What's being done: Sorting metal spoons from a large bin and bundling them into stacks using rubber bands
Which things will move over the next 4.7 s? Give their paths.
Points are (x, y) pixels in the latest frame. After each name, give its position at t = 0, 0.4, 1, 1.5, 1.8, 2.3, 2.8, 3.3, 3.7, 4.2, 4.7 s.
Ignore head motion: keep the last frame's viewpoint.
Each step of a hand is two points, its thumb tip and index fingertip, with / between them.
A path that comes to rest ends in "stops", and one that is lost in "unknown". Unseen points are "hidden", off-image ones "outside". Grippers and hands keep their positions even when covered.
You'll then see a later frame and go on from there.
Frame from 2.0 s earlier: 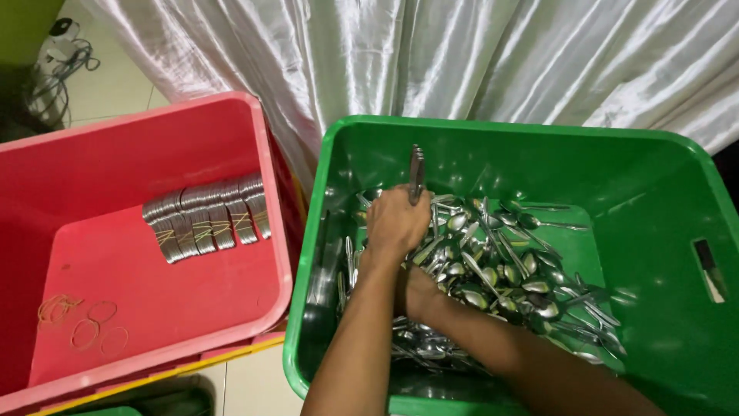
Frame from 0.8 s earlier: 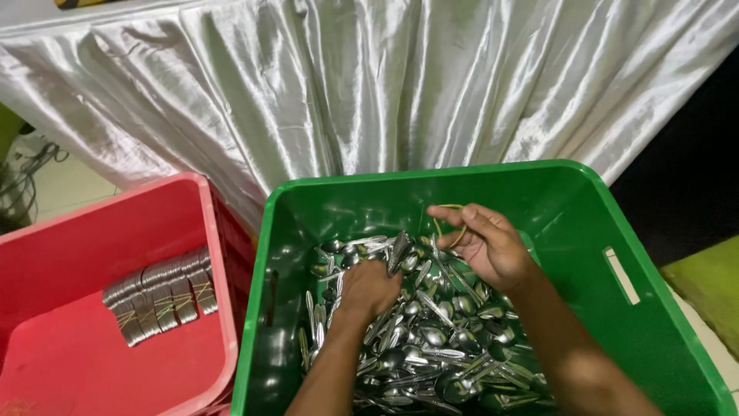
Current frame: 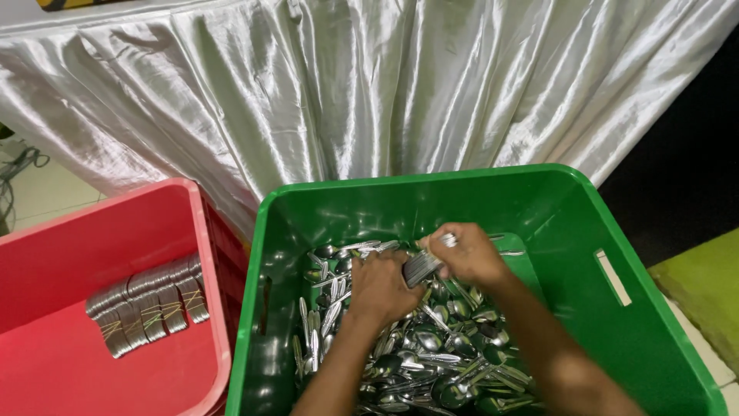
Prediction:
bundle of stacked metal spoons: (418, 268) (427, 268) (450, 278) (324, 212) (403, 236) (436, 267) (386, 231) (403, 232) (426, 267) (382, 232) (386, 222)
yellow rubber band: (430, 245) (441, 250) (437, 283) (421, 220) (451, 231) (428, 271) (407, 242) (420, 239) (416, 256) (395, 243) (411, 223)
left hand: (418, 287)/(404, 267) (414, 292)/(404, 271) (431, 308)/(423, 293) (361, 239)/(360, 230) (400, 269)/(388, 255) (411, 294)/(407, 276) (386, 264)/(374, 253) (388, 263)/(380, 247) (398, 278)/(403, 267) (378, 271)/(376, 256) (390, 261)/(385, 247)
right hand: (434, 244)/(432, 248) (444, 242)/(439, 245) (463, 269)/(440, 256) (489, 219)/(491, 176) (467, 220)/(472, 184) (459, 237)/(449, 252) (475, 248)/(484, 260) (447, 220)/(440, 196) (437, 234)/(433, 226) (440, 253)/(432, 270) (459, 231)/(445, 192)

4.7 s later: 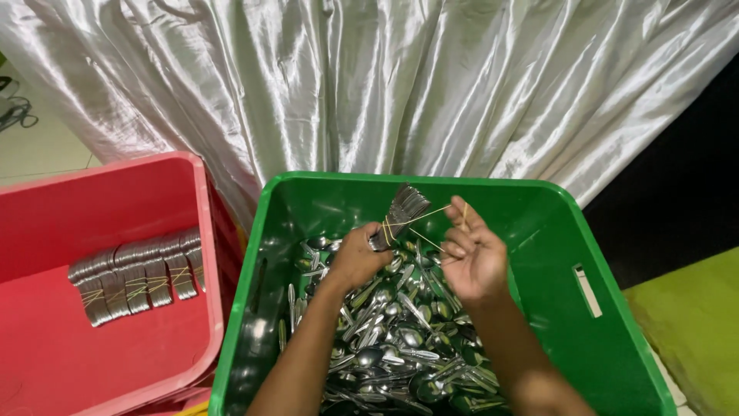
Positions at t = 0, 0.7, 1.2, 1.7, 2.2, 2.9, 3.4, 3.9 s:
bundle of stacked metal spoons: (394, 222) (420, 252) (426, 267) (383, 231) (392, 228) (400, 231) (409, 252) (407, 280)
yellow rubber band: (420, 224) (420, 252) (426, 267) (390, 243) (399, 236) (403, 238) (404, 258) hidden
left hand: (394, 259)/(390, 245) (394, 273)/(397, 252) (409, 289)/(411, 267) (372, 262)/(377, 252) (388, 261)/(389, 251) (386, 259)/(387, 234) (384, 278)/(389, 260) (383, 289)/(394, 276)
right hand: (465, 235)/(455, 198) (445, 222)/(445, 217) (432, 246)/(428, 244) (423, 263)/(416, 261) (458, 235)/(441, 238) (440, 224)/(439, 205) (429, 229)/(427, 233) (416, 269)/(417, 274)

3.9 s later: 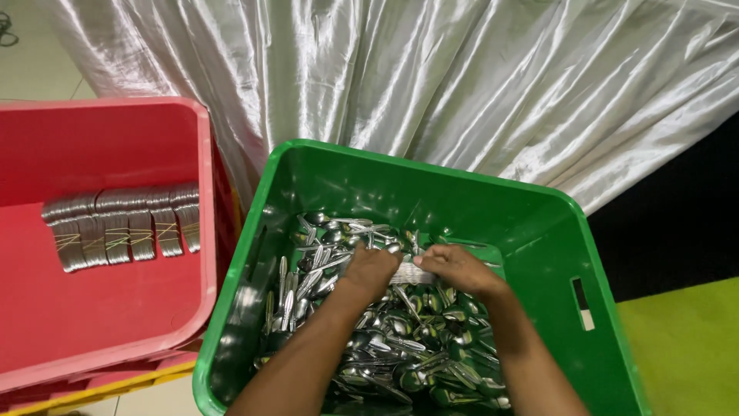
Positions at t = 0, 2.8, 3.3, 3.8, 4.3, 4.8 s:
bundle of stacked metal spoons: (406, 273) (41, 252) (23, 246) hidden hidden hidden
left hand: (379, 278)/(391, 267) (31, 261)/(15, 256) (77, 259)/(35, 238) (290, 250)/(296, 234) (362, 292)/(349, 281) (376, 290)/(369, 274)

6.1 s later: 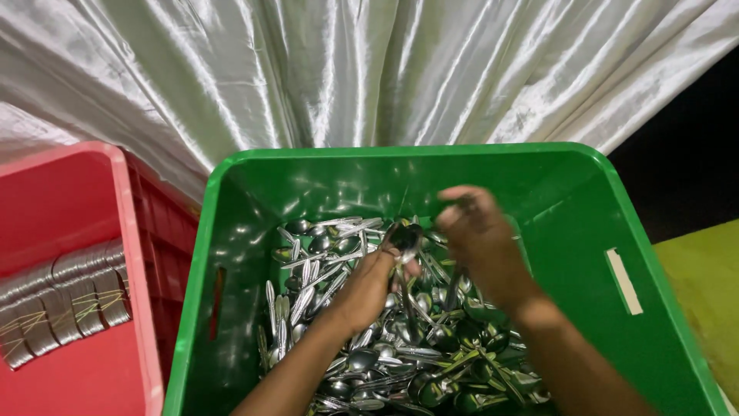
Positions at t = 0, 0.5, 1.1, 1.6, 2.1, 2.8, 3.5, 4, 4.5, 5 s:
loose handful of metal spoons: (461, 248) (479, 225) (458, 235) (480, 245) (473, 242) (502, 227) (478, 234) (470, 284) (494, 280) (494, 233)
left hand: (399, 252)/(419, 274) (371, 242)/(391, 259) (402, 282)/(383, 280) (355, 278)/(344, 280) (388, 251)/(393, 259) (380, 223)/(378, 215) (422, 292)/(430, 233) (367, 299)/(355, 268) (364, 295)/(354, 274) (438, 243)/(426, 209)
right hand: (439, 223)/(442, 197) (493, 190)/(483, 185) (471, 206)/(465, 194) (458, 216)/(454, 202) (452, 210)/(457, 206) (510, 200)/(511, 171) (490, 198)/(490, 182) (458, 297)/(478, 292) (486, 279)/(495, 275) (497, 239)/(488, 224)

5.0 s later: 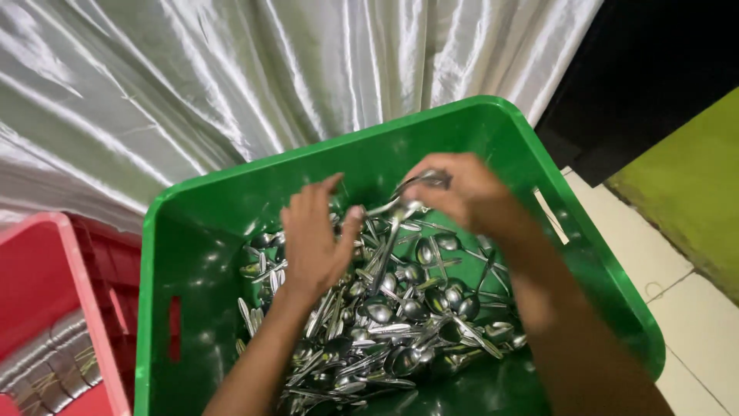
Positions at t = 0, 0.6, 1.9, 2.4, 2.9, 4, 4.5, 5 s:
loose handful of metal spoons: (410, 194) (431, 183) (450, 205) (449, 183) (463, 181) (463, 186) (463, 192) (450, 198)
left hand: (361, 215)/(348, 187) (342, 218)/(360, 236) (376, 249)/(380, 244) (438, 212)/(432, 207) (409, 232)/(405, 233) (392, 201)/(394, 198) (390, 201)/(373, 214) (391, 191)/(388, 190)
right hand: (412, 198)/(405, 187) (450, 146)/(448, 122) (412, 201)/(420, 182) (434, 169)/(434, 153) (442, 172)/(436, 162) (432, 203)/(440, 183) (442, 191)/(429, 179) (424, 219)/(424, 193)

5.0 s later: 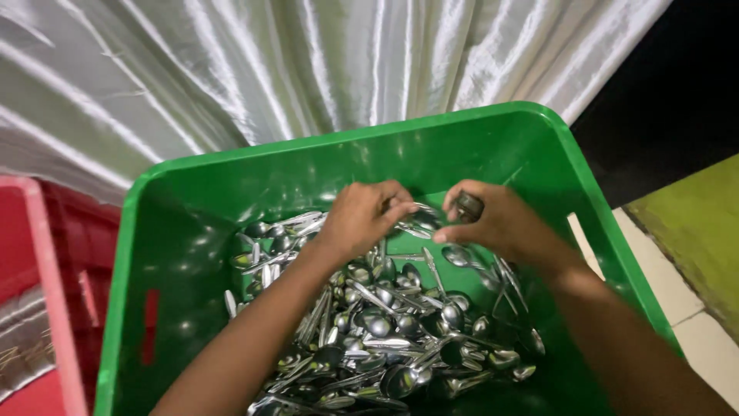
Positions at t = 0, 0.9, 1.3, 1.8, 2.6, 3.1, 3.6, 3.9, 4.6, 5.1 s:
loose handful of metal spoons: (476, 225) (482, 224) (490, 226) (494, 230) (486, 234) (490, 244) (462, 254) (409, 264) (421, 271) (406, 281)
left hand: (411, 209)/(407, 207) (408, 200)/(405, 197) (445, 192)/(448, 187) (398, 227)/(401, 220) (400, 271)/(398, 260) (347, 259)/(355, 247) (274, 253)/(264, 259) (341, 349)/(334, 347) (285, 316)/(277, 304) (244, 268)/(248, 246)
right hand: (444, 245)/(447, 215) (447, 225)/(449, 194) (455, 210)/(466, 195) (485, 202)/(473, 180) (475, 210)/(461, 186) (478, 213)/(465, 200) (440, 210)/(443, 200) (414, 206)/(408, 207) (403, 234)/(405, 219) (379, 251)/(387, 239)

